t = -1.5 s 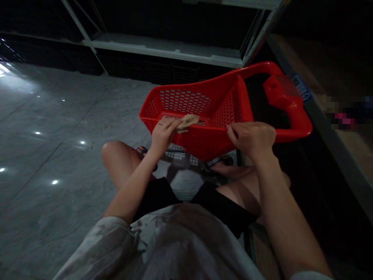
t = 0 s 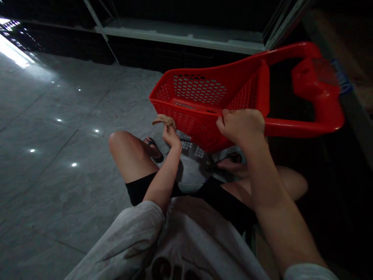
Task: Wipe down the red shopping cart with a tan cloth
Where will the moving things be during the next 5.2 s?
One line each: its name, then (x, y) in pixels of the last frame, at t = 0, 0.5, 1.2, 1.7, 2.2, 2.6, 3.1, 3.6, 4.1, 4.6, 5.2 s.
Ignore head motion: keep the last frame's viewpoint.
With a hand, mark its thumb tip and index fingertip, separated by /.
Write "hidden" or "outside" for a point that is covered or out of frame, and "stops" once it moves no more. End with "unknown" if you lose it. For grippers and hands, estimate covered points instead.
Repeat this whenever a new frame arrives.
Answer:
red shopping cart: (233, 98) (232, 99) (231, 98) (231, 99) (232, 96) (228, 94) (218, 95) (220, 92) (223, 90) (226, 83) (227, 84)
tan cloth: (166, 121) (165, 109) (184, 131) (187, 132) (204, 111) (190, 113) (168, 130) (202, 125) (198, 138) (180, 114) (175, 120)
left hand: (171, 126)/(169, 122) (172, 118)/(166, 110) (187, 132)/(187, 130) (196, 134)/(198, 134) (197, 124)/(200, 117) (180, 120)/(183, 110) (156, 130)/(159, 126) (191, 127)/(192, 127) (191, 139)/(195, 137) (178, 127)/(176, 111) (178, 130)/(173, 116)
right hand: (220, 115)/(225, 119) (215, 116)/(222, 118) (218, 116)/(222, 117) (221, 117)/(222, 117) (217, 120)/(219, 119) (219, 112)/(223, 117) (210, 113)/(210, 118) (219, 112)/(216, 119) (196, 117)/(198, 123) (185, 125)/(185, 130) (187, 118)/(184, 128)

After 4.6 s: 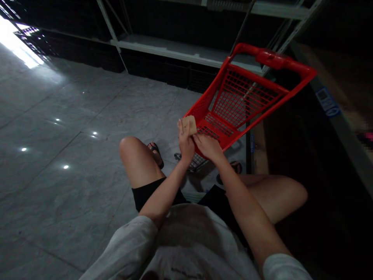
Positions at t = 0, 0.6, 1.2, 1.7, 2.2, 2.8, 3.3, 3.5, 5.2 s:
red shopping cart: (234, 101) (235, 102) (236, 103) (239, 101) (240, 99) (238, 102) (235, 101) (234, 100) (207, 93)
tan cloth: (189, 124) (184, 129) (186, 141) (200, 139) (214, 135) (236, 147) (245, 159) (247, 157) hidden
left hand: (187, 136)/(187, 122) (186, 139)/(182, 125) (194, 149)/(193, 137) (196, 150)/(203, 138) (209, 131)/(213, 121) (201, 135)/(196, 135) (210, 143)/(203, 142) (212, 144)/(203, 143) (220, 144)/(214, 143)
right hand: (194, 135)/(193, 139) (196, 128)/(192, 138) (196, 130)/(194, 138) (206, 138)/(204, 140) (214, 133)/(210, 138) (235, 153)/(242, 143) (245, 157)/(250, 153) (242, 156)/(249, 152) unknown

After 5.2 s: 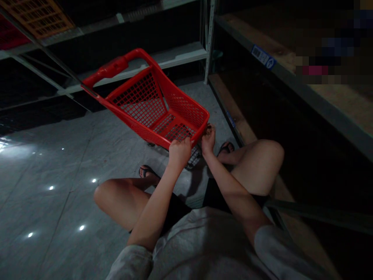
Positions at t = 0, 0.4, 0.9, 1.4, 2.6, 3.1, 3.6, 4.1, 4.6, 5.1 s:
red shopping cart: (153, 104) (149, 106) (147, 108) (146, 113) (141, 116) (135, 120) (132, 120) (127, 123) (133, 117) (138, 116)
tan cloth: hidden (208, 120) (192, 135) (204, 129) (178, 122) (157, 126) (177, 120) (179, 119) (162, 130) (163, 134)
left hand: (191, 143)/(187, 144) (172, 137)/(171, 129) (171, 134)/(164, 133) (186, 133)/(180, 133) (130, 133)/(127, 134) (134, 131)/(133, 132) (137, 130)/(137, 132) (135, 133)/(134, 136) (139, 128)/(137, 130) (148, 127)/(150, 128)

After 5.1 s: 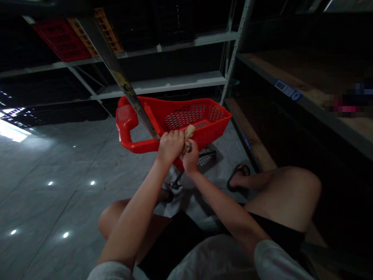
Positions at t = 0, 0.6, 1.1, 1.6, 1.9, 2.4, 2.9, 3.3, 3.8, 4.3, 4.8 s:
tan cloth: (188, 146) (187, 151) (195, 149) (236, 128) (211, 140) (200, 156) (193, 156) (176, 145) (160, 142) (168, 149) (179, 156)
left hand: (180, 137)/(179, 138) (177, 140)/(177, 140) (176, 141)/(172, 144) (177, 141)/(173, 144) (177, 140)/(173, 143) (186, 140)/(183, 142) (186, 142)/(185, 142) (154, 147)/(155, 139) (153, 138)/(151, 146) (158, 141)/(152, 145) (162, 141)/(154, 146)

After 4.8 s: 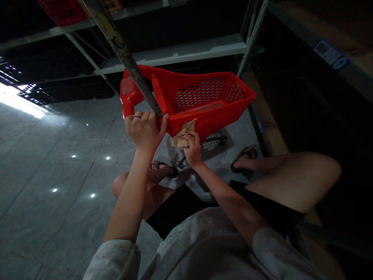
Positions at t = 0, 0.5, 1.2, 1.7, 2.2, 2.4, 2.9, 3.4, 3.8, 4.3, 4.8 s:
red shopping cart: (184, 103) (186, 104) (189, 104) (195, 100) (194, 103) (193, 104) (192, 103) (191, 103) (193, 103) (199, 106) (207, 104)
tan cloth: (184, 135) (223, 125) (217, 113) (178, 119) (176, 127) (173, 114) (200, 130) (218, 119) (221, 129) (232, 129) (277, 115)
left hand: (166, 116)/(159, 122) (168, 117)/(160, 123) (176, 118)/(171, 122) (179, 121)/(180, 121) unknown
right hand: (186, 146)/(181, 140) (227, 126)/(223, 120) (215, 119)/(213, 108) (172, 88)/(164, 70) (172, 92)/(164, 81) (165, 65)/(158, 50) (205, 117)/(195, 109) (205, 118)/(198, 109) (220, 113)/(221, 110) (242, 114)/(228, 110) (211, 112)/(201, 103)

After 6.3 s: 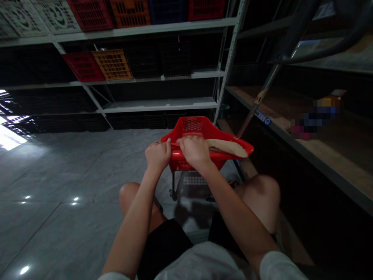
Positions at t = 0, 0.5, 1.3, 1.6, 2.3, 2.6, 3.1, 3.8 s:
red shopping cart: (194, 143) (198, 146) (202, 147) (202, 147) (203, 147) (208, 146) (201, 145) (195, 143)
tan cloth: (223, 146) (250, 155) (233, 159) (226, 153) (241, 151) (217, 162) (190, 163) (169, 162)
left hand: (167, 140)/(163, 148) (172, 142)/(171, 150) (179, 144)/(179, 153) (178, 144)/(178, 154) (181, 145)/(181, 153) (192, 162)/(184, 137) (185, 164)/(189, 155) (164, 147)/(171, 144)
right hand: (180, 140)/(183, 145) (228, 148)/(224, 140) (202, 157)/(197, 146) (220, 160)/(213, 147) (233, 161)/(227, 146) (196, 152)/(186, 141) (205, 146)/(196, 141) (199, 143)/(198, 144)

